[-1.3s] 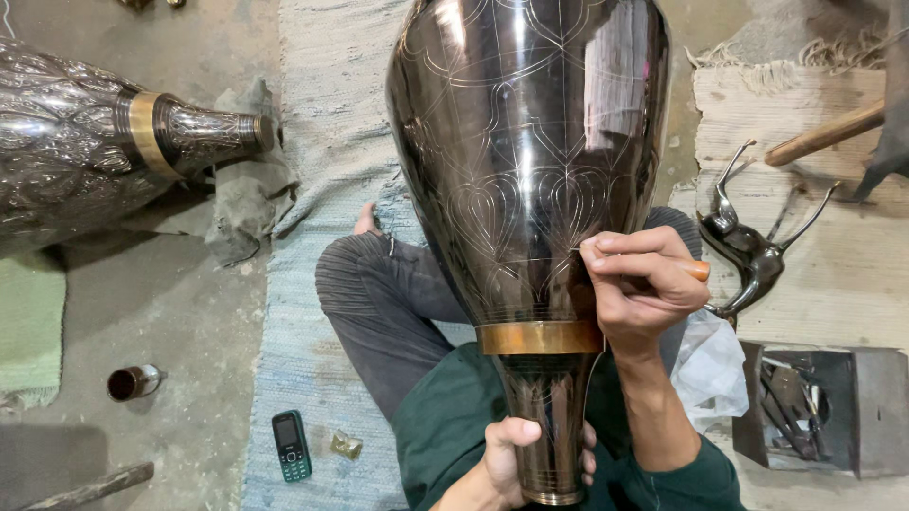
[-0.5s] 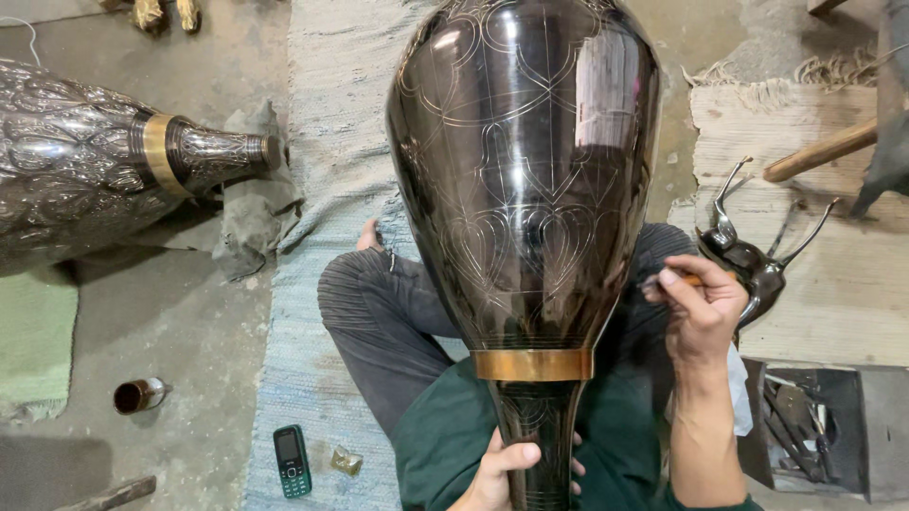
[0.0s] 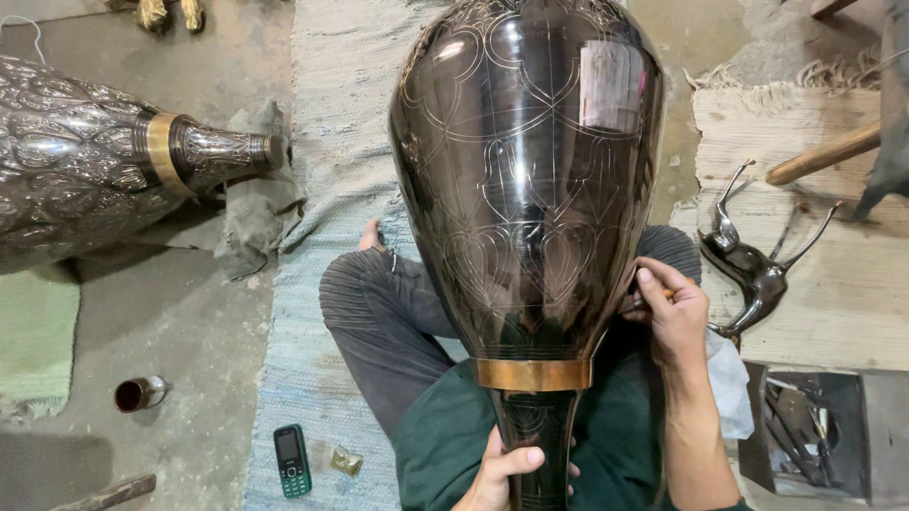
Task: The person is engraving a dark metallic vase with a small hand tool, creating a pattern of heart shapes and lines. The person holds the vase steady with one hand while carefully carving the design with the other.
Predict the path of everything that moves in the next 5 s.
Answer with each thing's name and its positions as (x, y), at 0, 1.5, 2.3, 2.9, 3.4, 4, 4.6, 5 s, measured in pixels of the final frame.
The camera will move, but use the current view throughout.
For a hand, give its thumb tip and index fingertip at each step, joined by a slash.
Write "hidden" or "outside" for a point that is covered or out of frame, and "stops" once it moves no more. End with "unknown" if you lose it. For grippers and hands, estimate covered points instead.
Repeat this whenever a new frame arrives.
orange-handled engraving tool: (656, 294) (488, 303) hidden hidden (654, 364) (654, 364) (653, 355) (671, 253)
left hand: (537, 449)/(546, 406) (531, 447)/(545, 407) (529, 444)/(552, 413) (539, 460)/(559, 413) (542, 474)/(567, 416) (538, 459)/(588, 446) (524, 449)/(582, 474) (525, 448)/(589, 467)
right hand: (643, 275)/(637, 264) (483, 319)/(474, 294) (561, 285)/(607, 210) (592, 263)/(616, 172) (689, 59)/(625, 69) (670, 221)/(684, 216) (639, 351)/(660, 346) (686, 233)/(721, 196)

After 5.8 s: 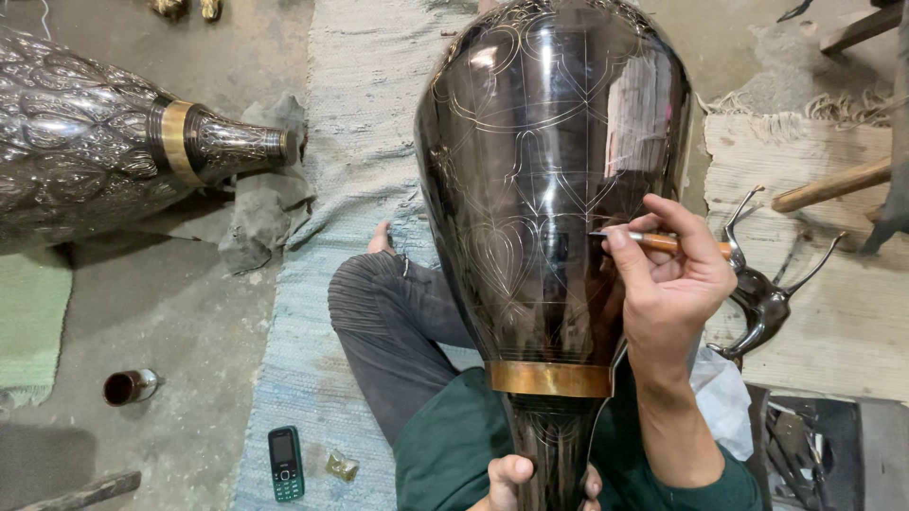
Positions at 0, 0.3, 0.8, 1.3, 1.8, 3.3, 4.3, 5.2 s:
orange-handled engraving tool: (660, 243) (659, 244) (650, 242) (630, 236) (624, 239) (604, 232) stops
right hand: (614, 235)/(644, 202) (610, 228)/(641, 197) (600, 229)/(621, 209) (578, 221)/(587, 215) (574, 220)/(580, 216) (560, 224)/(556, 218) (562, 229)/(553, 227) (564, 239)/(556, 237)

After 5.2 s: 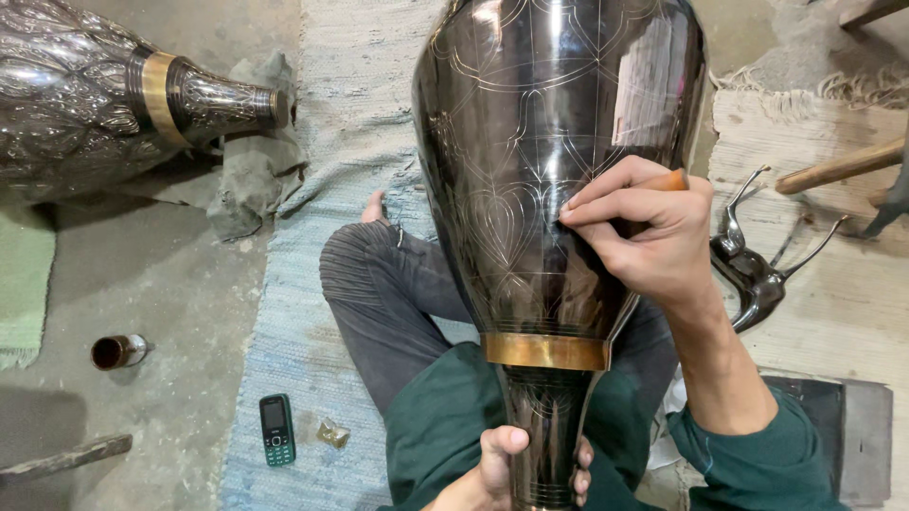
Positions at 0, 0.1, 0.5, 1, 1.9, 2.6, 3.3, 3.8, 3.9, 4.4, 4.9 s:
orange-handled engraving tool: (623, 199) (622, 199) (625, 200) (629, 203) (636, 202) (636, 203) (637, 204) (645, 209) (643, 209) (646, 216) (653, 221)
right hand: (576, 214)/(568, 211) (577, 217)/(569, 216) (575, 214)/(571, 214) (574, 216)/(573, 214) (581, 215)/(581, 216) (588, 221)/(583, 223) (587, 216)/(584, 219) (590, 226)/(590, 230) (589, 224)/(589, 227) (595, 233)/(597, 236) (602, 240)/(605, 246)

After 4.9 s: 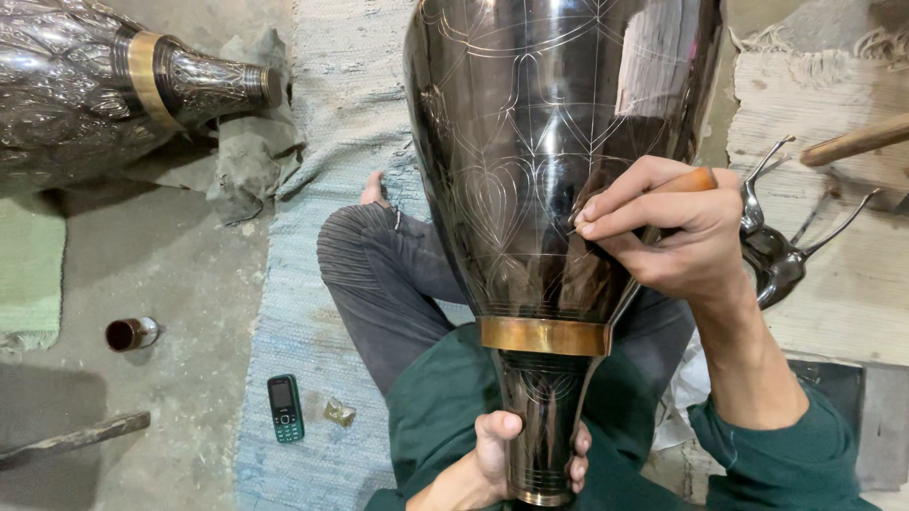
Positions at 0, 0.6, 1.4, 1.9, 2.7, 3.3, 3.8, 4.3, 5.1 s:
orange-handled engraving tool: (643, 202) (651, 211) (721, 154) (694, 132) (701, 128) (702, 140) (702, 157) (719, 180) (719, 202)
left hand: (509, 416)/(577, 443) (509, 420)/(579, 434) (509, 418)/(578, 426) (511, 422)/(579, 438) (510, 420)/(577, 423) (508, 421)/(574, 431) (504, 418)/(573, 435) (505, 417)/(577, 397) (520, 420)/(589, 388)
right hand: (589, 223)/(590, 230) (599, 236)/(601, 244) (648, 174)/(666, 163) (638, 155)/(639, 129) (639, 150)/(648, 151) (641, 158)/(660, 164) (641, 164)/(660, 179) (659, 175)/(679, 191) (659, 190)/(674, 206)

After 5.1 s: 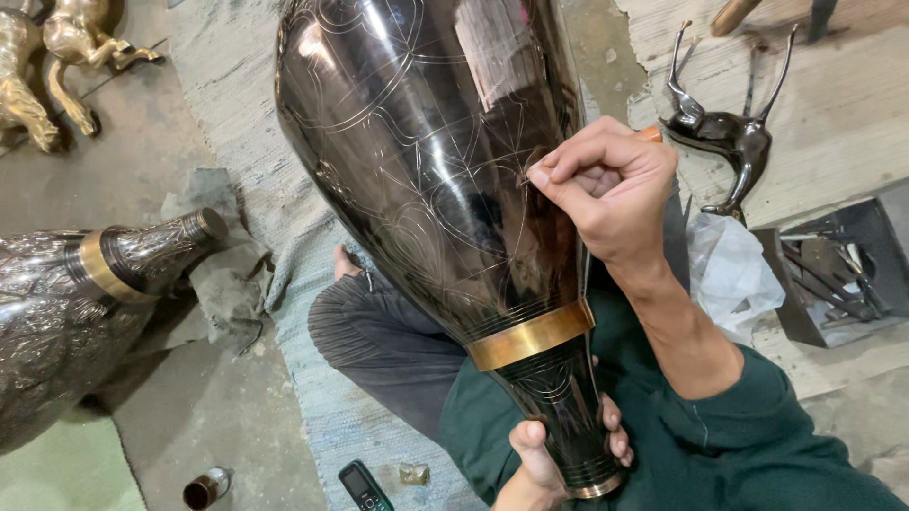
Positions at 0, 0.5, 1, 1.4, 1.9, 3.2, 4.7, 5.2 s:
dark metal vase with heart engravings and brass band: (466, 192) (467, 192) (467, 191) (468, 190) (467, 191) (484, 202) stops
orange-handled engraving tool: (596, 155) (598, 176) (601, 190) (602, 204) (595, 223) (560, 170) (528, 182) (523, 187)
left hand: (534, 425)/(594, 363) (536, 427)/(600, 398) (539, 422)/(608, 412) (541, 424)/(608, 402) (540, 420)/(608, 400) (541, 427)/(606, 430) (542, 422)/(607, 422) (543, 425)/(609, 421)
right hand: (540, 168)/(559, 177) (544, 178)/(562, 190) (547, 190)/(564, 203) (545, 203)/(562, 217) (537, 220)/(554, 234) (509, 183)/(515, 174) (476, 182)/(480, 189) (476, 191)/(473, 194)

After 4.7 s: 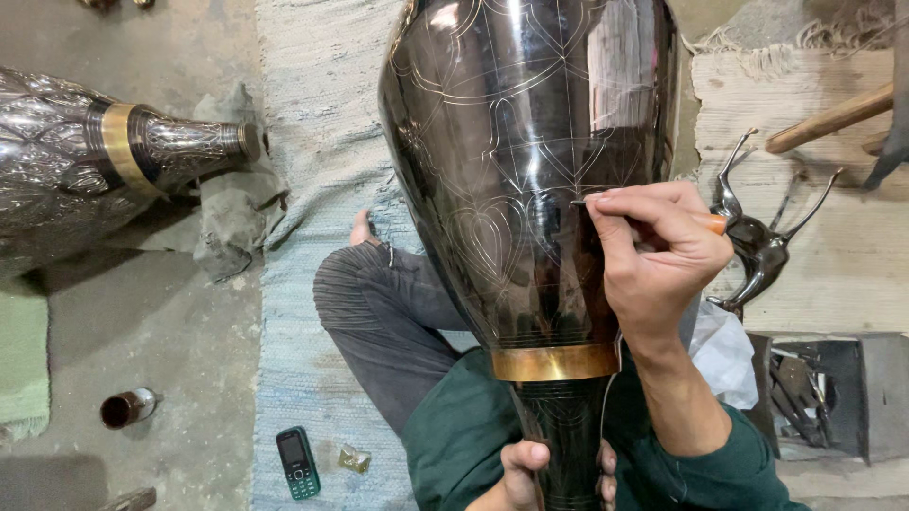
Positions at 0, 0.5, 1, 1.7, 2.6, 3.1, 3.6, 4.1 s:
orange-handled engraving tool: (650, 213) (648, 216) (644, 214) (642, 219) (649, 228) (652, 233) (656, 237) (658, 242)
right hand: (594, 197)/(600, 204) (593, 205)/(595, 207) (587, 207)/(589, 211) (586, 219)/(587, 221) (598, 235)/(597, 238) (599, 243)/(602, 246) (606, 249)/(609, 252) (609, 258)/(613, 264)

